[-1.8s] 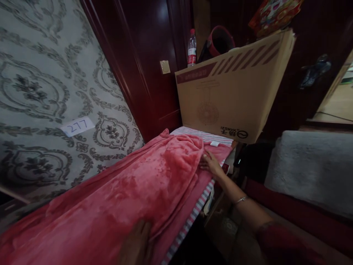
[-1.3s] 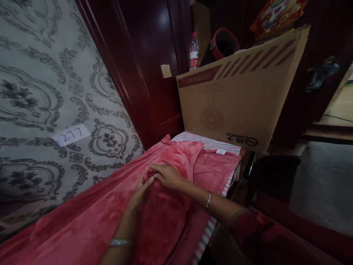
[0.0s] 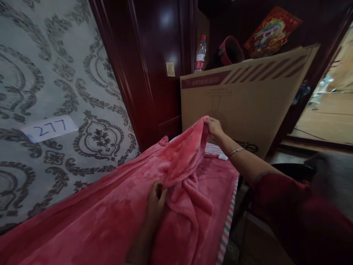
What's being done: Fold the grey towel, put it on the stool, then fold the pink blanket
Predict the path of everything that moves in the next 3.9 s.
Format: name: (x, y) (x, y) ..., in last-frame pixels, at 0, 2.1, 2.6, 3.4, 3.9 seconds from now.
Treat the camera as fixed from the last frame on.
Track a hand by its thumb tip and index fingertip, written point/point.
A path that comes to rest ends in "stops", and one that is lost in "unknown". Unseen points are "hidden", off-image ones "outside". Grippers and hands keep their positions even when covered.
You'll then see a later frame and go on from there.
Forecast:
pink fleece blanket: (119, 225) (123, 216) (124, 218) (124, 216) (135, 209)
left hand: (167, 189)/(165, 187) (164, 190)/(159, 176) (164, 190)/(162, 177) (155, 183)/(148, 173) (203, 230)/(202, 210)

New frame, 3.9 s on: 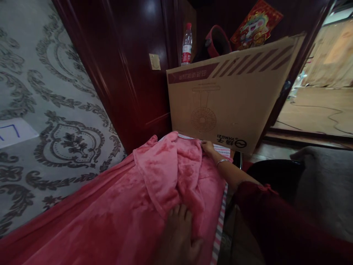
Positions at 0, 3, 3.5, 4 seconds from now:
pink fleece blanket: (119, 225) (123, 219) (131, 217) (131, 218)
left hand: (195, 239)/(193, 217) (153, 197)/(150, 190) (181, 221)/(186, 218) (184, 223)/(186, 223)
right hand: (196, 141)/(198, 142) (214, 140)/(215, 141) (213, 136)/(214, 137) unknown

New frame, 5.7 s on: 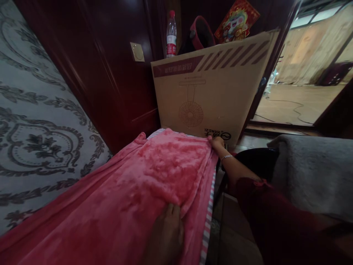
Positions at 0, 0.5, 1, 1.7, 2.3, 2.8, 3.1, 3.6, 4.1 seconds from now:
pink fleece blanket: (124, 213) (123, 211) (129, 210) (128, 219) (124, 223) (126, 215) (126, 215) (132, 190) (130, 188)
left hand: (174, 222)/(183, 211) (171, 221)/(176, 212) (179, 230)/(189, 211) (185, 231)/(188, 227) (191, 231)/(193, 202) (193, 232)/(193, 206) (190, 186)/(192, 180) (198, 182)/(196, 166) (192, 175)/(189, 164)
right hand: (209, 137)/(212, 141) (208, 144)/(211, 144) (216, 131)/(214, 130) (216, 138)/(214, 136) (197, 141)/(197, 134) (190, 153)/(191, 146) (189, 153)/(191, 145) (174, 134)/(176, 134) (166, 130)/(166, 132)

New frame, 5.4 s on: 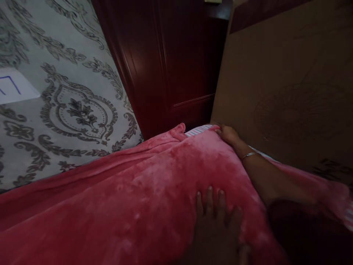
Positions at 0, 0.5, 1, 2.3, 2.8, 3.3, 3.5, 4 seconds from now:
pink fleece blanket: (130, 221) (112, 210) (148, 213) (95, 260) outside outside outside outside
left hand: (249, 249)/(240, 207) (178, 176)/(177, 159) (153, 157)/(149, 160) (110, 180)/(109, 189) (107, 186)/(106, 190) (53, 217)/(51, 222) (48, 218)/(46, 221) outside
right hand: (214, 130)/(217, 129) (217, 133)/(218, 136) (216, 131)/(218, 131) unknown

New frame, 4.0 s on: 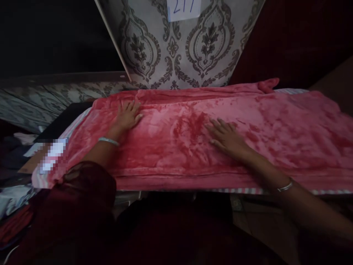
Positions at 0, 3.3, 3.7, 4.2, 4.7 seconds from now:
pink fleece blanket: (193, 136) (156, 142) (144, 143) (133, 147) (137, 148)
left hand: (141, 115)/(137, 105) (72, 166)/(74, 168) (74, 167)/(75, 168) (74, 168)/(75, 167) (75, 166)/(78, 169)
right hand: (210, 140)/(206, 126) (155, 133)/(157, 132) (110, 117)/(110, 114) (100, 115)/(103, 117) (108, 114)/(110, 115)

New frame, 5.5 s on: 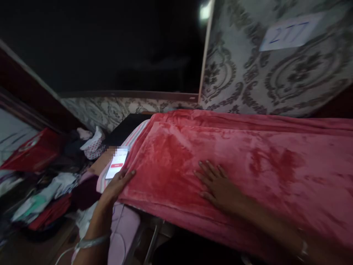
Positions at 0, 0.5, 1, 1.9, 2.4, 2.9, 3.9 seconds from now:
pink fleece blanket: (258, 180) outside outside outside outside outside outside
right hand: (200, 190)/(193, 172) (258, 149)/(234, 141) (313, 182)/(287, 175) (313, 204)/(311, 209) (326, 219)/(307, 195) (323, 221)/(297, 201) (331, 225)/(303, 202)

